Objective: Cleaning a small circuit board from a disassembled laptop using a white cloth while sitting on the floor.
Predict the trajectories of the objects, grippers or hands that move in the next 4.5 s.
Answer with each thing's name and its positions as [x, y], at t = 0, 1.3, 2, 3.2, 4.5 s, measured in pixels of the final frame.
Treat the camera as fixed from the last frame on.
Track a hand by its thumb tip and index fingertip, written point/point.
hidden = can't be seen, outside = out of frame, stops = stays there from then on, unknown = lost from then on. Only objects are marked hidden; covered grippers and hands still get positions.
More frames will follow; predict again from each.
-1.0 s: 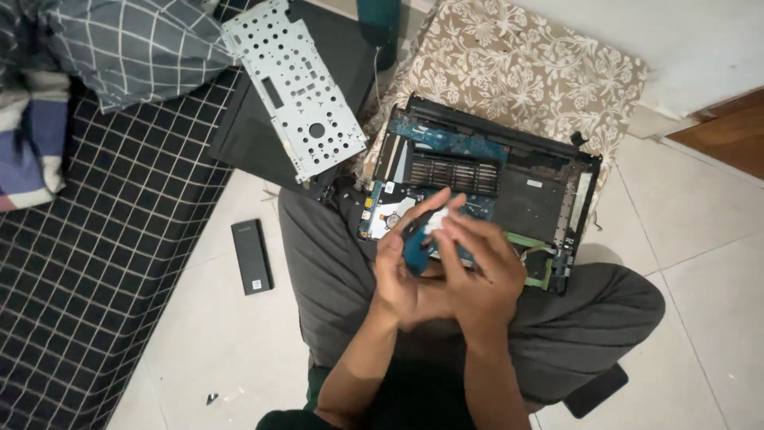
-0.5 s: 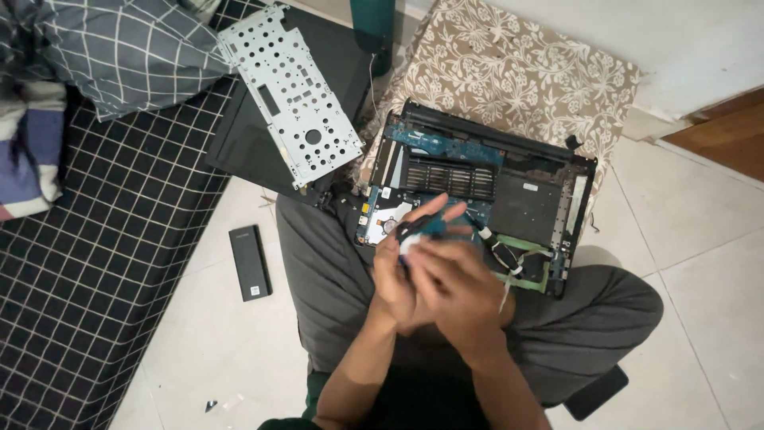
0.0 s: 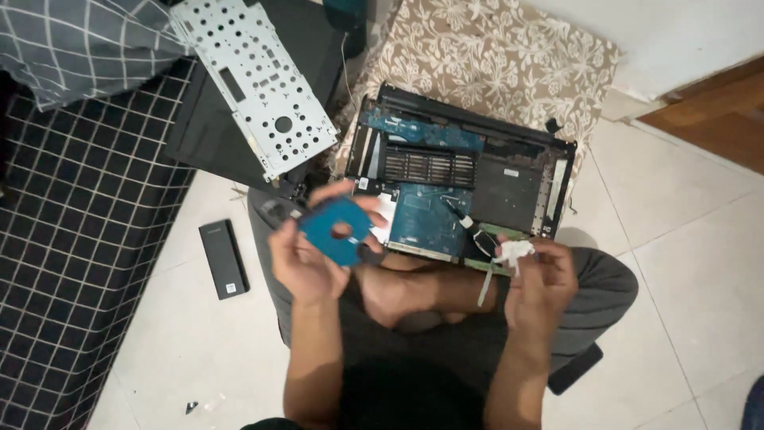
small blue circuit board: [338, 231] [432, 290] [485, 254] [437, 152] [428, 135]
crumpled white cloth: [514, 252] [496, 303] [547, 285] [499, 169] [474, 222]
white insulating sheet with a hole: [382, 217] [382, 217] [382, 217] [373, 222] [392, 239]
left hand: [286, 225]/[350, 182] [430, 293]/[444, 275] [373, 249]/[377, 220] [373, 245]/[375, 238] [363, 234]/[372, 226]
right hand: [519, 251]/[531, 254] [465, 297]/[471, 288] [516, 261]/[526, 253] [470, 148]/[474, 148] [440, 209]/[427, 208]

